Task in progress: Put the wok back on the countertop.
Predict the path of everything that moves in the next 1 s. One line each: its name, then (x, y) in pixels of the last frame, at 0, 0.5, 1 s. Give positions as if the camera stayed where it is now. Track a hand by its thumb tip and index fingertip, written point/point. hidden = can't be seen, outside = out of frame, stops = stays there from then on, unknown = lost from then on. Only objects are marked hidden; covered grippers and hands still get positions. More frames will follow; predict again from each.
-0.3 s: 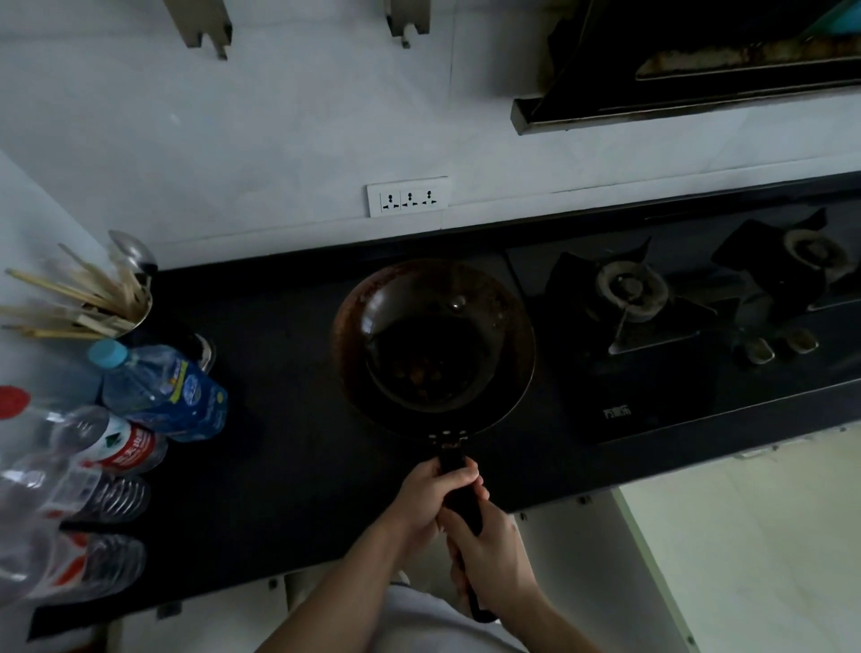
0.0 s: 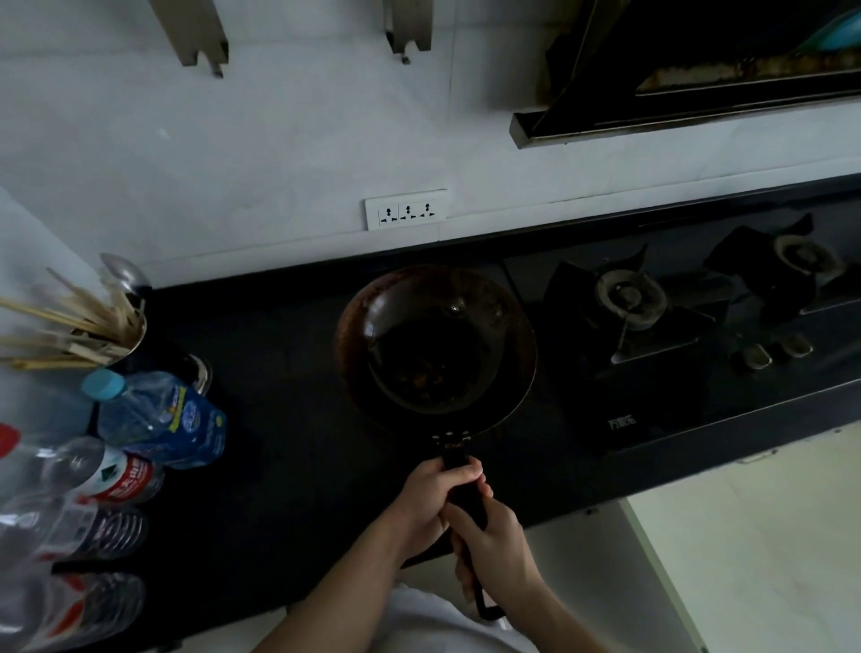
left hand: (479, 476)/(484, 474) (475, 467)/(475, 481) (453, 450)/(397, 404)
right hand: (451, 513)/(454, 532) (446, 512)/(445, 517) (460, 475)/(473, 445)

